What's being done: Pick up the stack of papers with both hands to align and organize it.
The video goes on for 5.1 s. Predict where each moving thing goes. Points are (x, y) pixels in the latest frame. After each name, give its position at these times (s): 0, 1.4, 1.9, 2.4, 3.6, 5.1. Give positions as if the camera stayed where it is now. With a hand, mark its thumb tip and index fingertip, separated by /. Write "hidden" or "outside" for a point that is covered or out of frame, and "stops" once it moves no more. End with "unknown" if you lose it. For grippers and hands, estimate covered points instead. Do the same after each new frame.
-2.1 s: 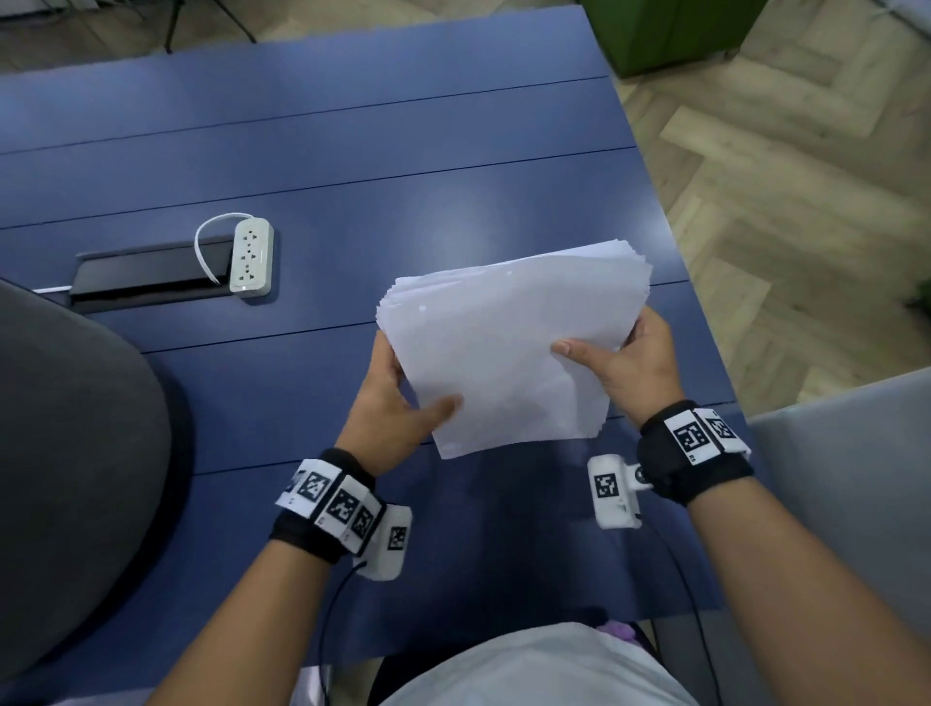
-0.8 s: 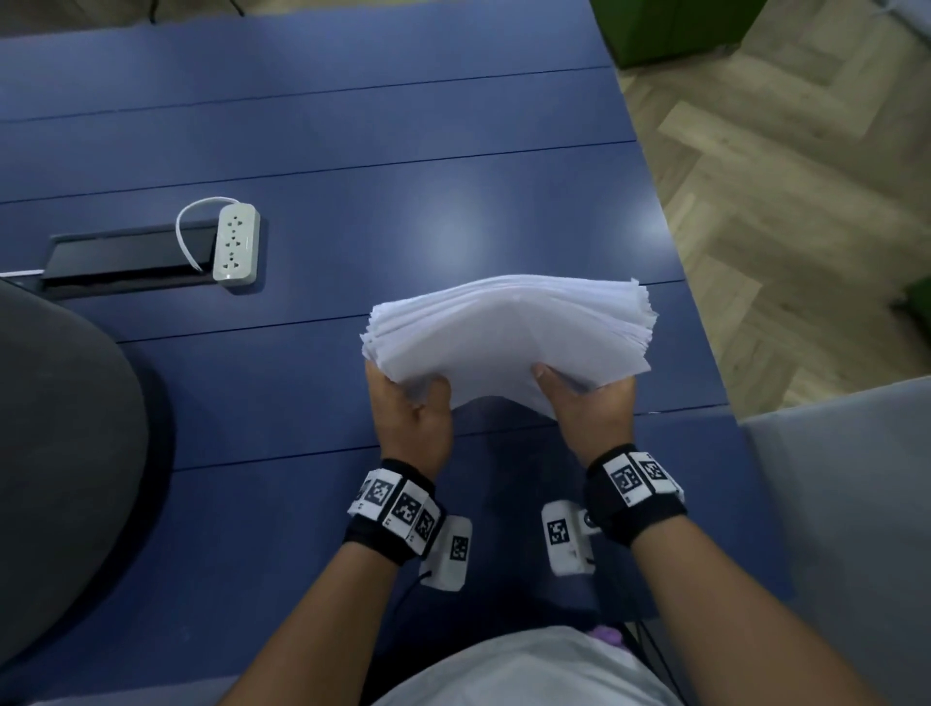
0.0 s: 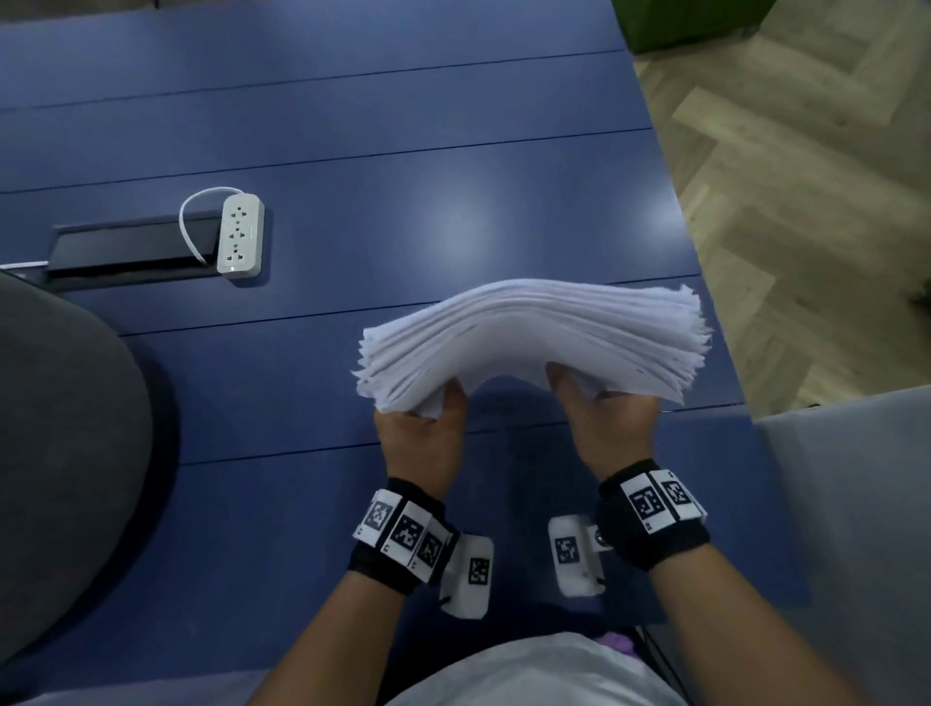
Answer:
stack of white papers: (527, 335) (562, 332) (572, 329) (535, 340) (507, 319) (524, 283)
right hand: (554, 372)/(579, 345) (412, 446)/(459, 304) (424, 446)/(461, 311) (498, 408)/(583, 265) (577, 340)/(574, 299) (586, 334)/(607, 307)

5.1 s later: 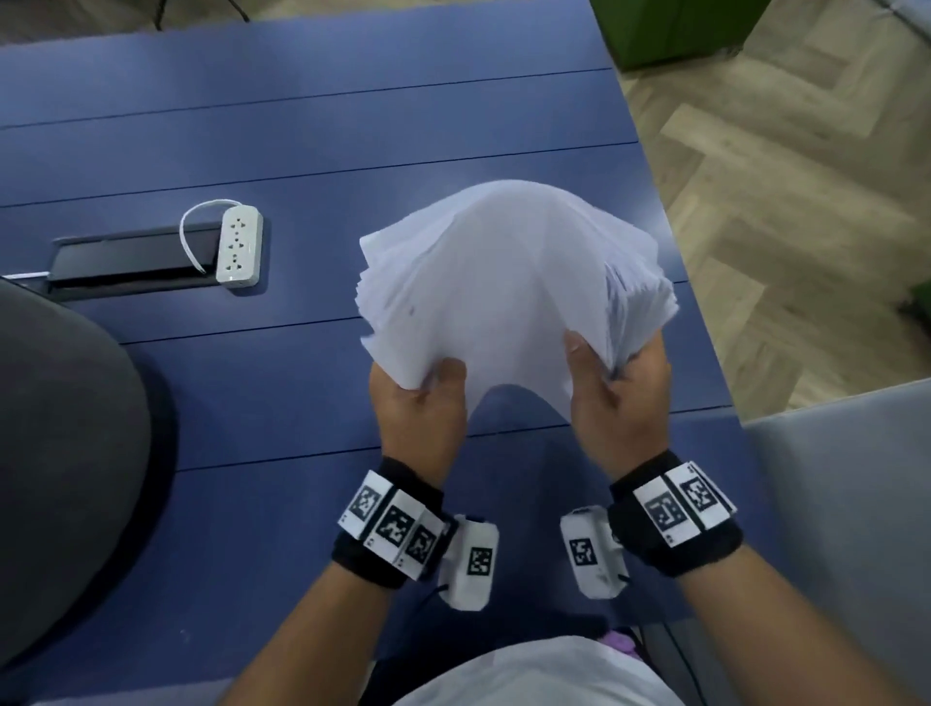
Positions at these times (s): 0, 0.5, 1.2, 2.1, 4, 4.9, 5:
stack of white papers: (514, 288) (504, 341) (526, 366) (529, 350) (525, 372) (520, 368) (521, 376)
left hand: (451, 363)/(451, 339) (426, 392)/(407, 346) (443, 414)/(433, 373) (457, 418)/(452, 394) (443, 415)/(449, 398) (452, 389)/(431, 359) (449, 397)/(433, 366)
right hand: (574, 337)/(593, 311) (555, 391)/(574, 359) (554, 402)/(581, 365) (564, 404)/(572, 382) (561, 418)/(561, 413) (555, 428)/(559, 409) (556, 432)/(569, 418)

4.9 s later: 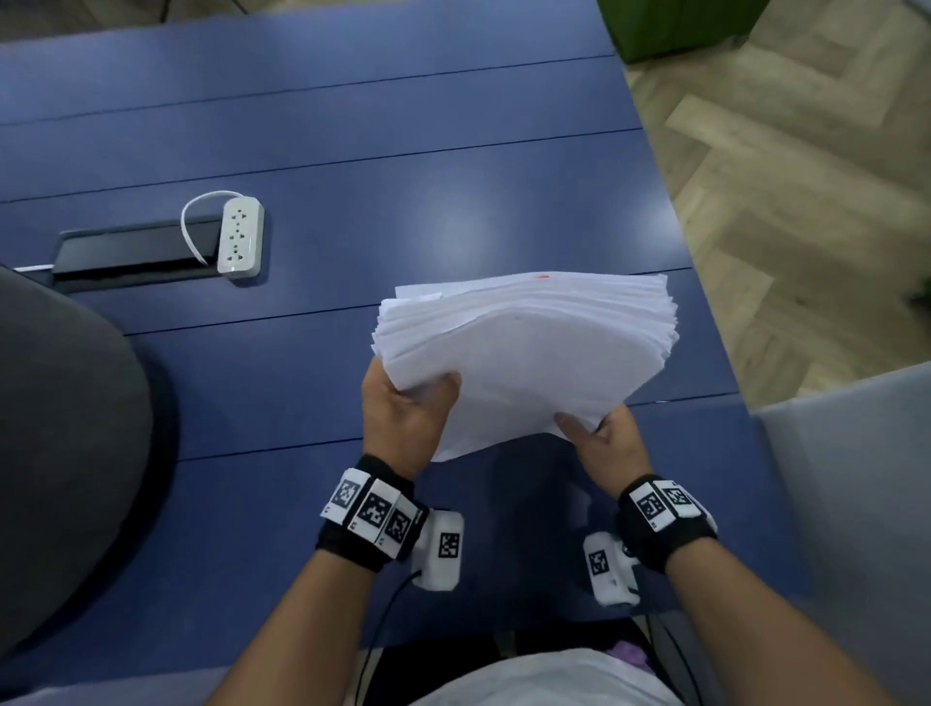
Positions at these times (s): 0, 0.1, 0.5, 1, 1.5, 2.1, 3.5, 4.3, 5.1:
stack of white papers: (521, 354) (522, 361) (528, 372) (525, 383) (525, 383) (522, 386) (516, 372) (519, 314) (533, 286)
left hand: (451, 372)/(430, 343) (448, 380)/(431, 350) (434, 389)/(422, 348) (438, 403)/(422, 301) (425, 402)/(417, 301) (448, 379)/(429, 332) (464, 424)/(445, 395) (452, 426)/(457, 391) (445, 429)/(449, 378)
right hand: (558, 415)/(561, 396) (558, 418)/(572, 404) (591, 386)/(644, 312) (595, 388)/(681, 293) (607, 376)/(636, 310) (609, 362)/(621, 326) (548, 399)/(569, 373) (570, 406)/(577, 379) (567, 365)/(570, 332)

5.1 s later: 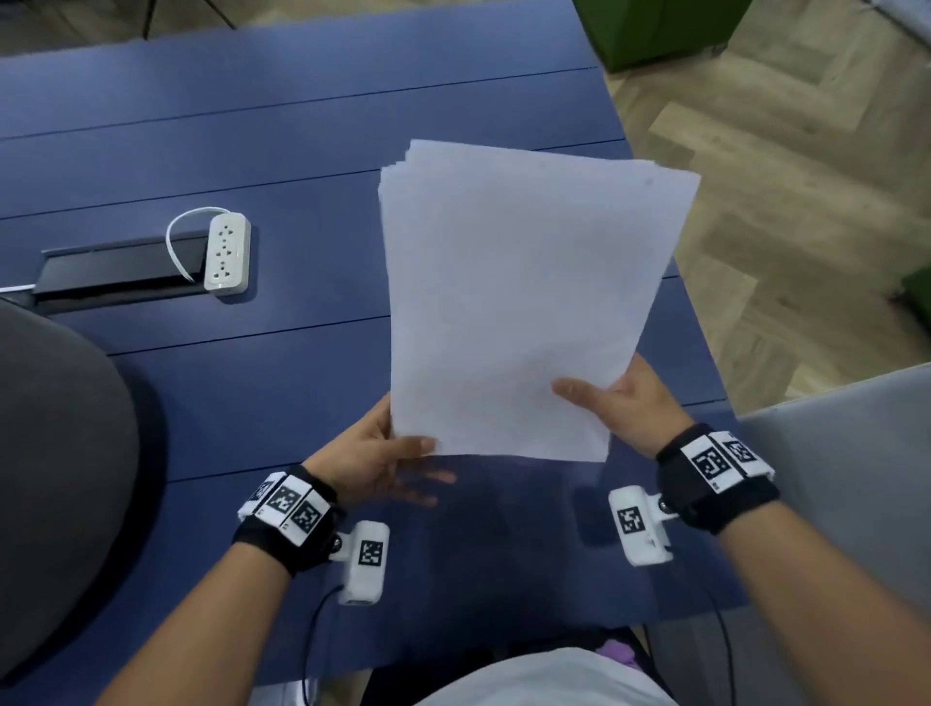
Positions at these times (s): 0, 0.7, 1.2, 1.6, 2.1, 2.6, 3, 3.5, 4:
stack of white papers: (521, 301) (483, 319) (403, 243) (463, 279) (470, 316) (470, 307) (476, 325) (479, 341) (476, 334)
left hand: (437, 446)/(440, 394) (417, 358)/(402, 324) (329, 317)/(298, 276) (376, 324)/(346, 289) (407, 376)/(379, 339) (418, 378)/(403, 351) (426, 392)/(409, 366) (425, 372)/(392, 339) (433, 378)/(405, 350)
right hand: (556, 380)/(558, 347) (538, 376)/(548, 371) (518, 434)/(512, 396) (509, 357)/(514, 324) (521, 389)/(526, 368) (505, 369)/(527, 334) (510, 383)/(518, 361) (508, 385)/(518, 368) (510, 377)/(537, 345)

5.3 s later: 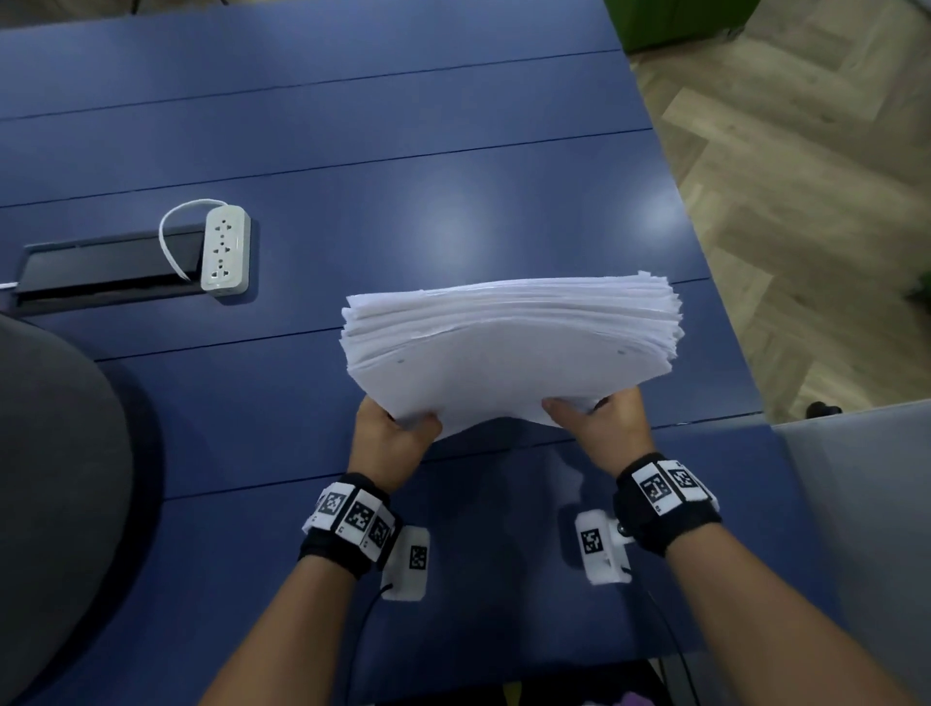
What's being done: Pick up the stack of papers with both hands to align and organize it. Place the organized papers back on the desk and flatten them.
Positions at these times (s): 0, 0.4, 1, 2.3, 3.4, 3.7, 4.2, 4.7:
stack of white papers: (509, 349) (506, 368) (501, 396) (493, 443) stops

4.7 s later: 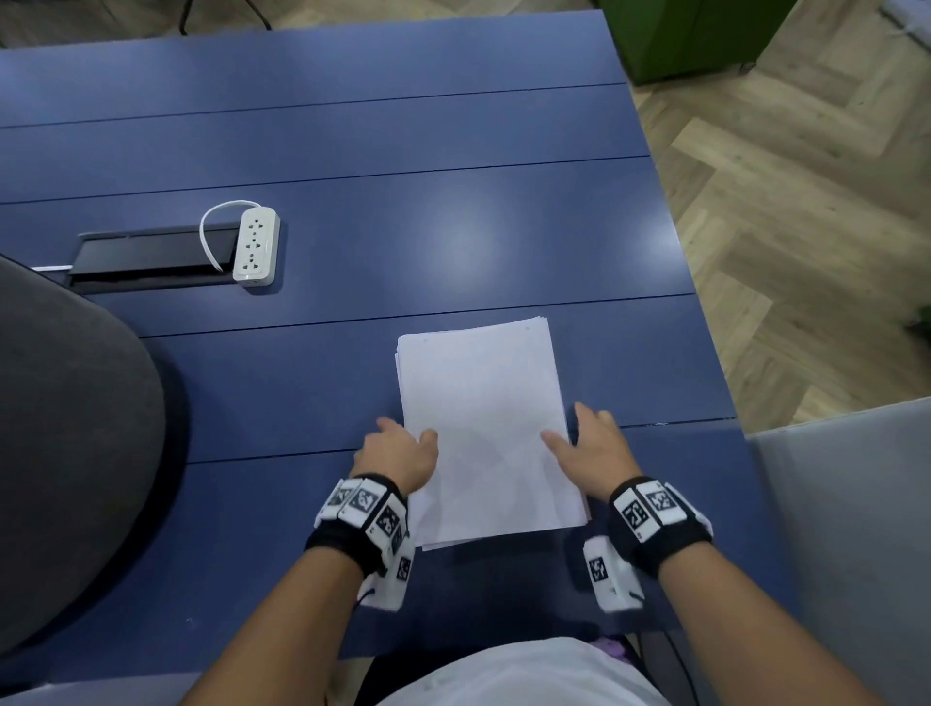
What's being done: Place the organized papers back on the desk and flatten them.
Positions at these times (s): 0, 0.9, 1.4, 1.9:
left hand: (424, 433)/(386, 434) (429, 350)/(392, 328) (467, 415)/(448, 375) (468, 421)/(450, 377)
right hand: (544, 433)/(568, 431) (517, 353)/(548, 322) (484, 420)/(503, 375) (484, 424)/(506, 373)

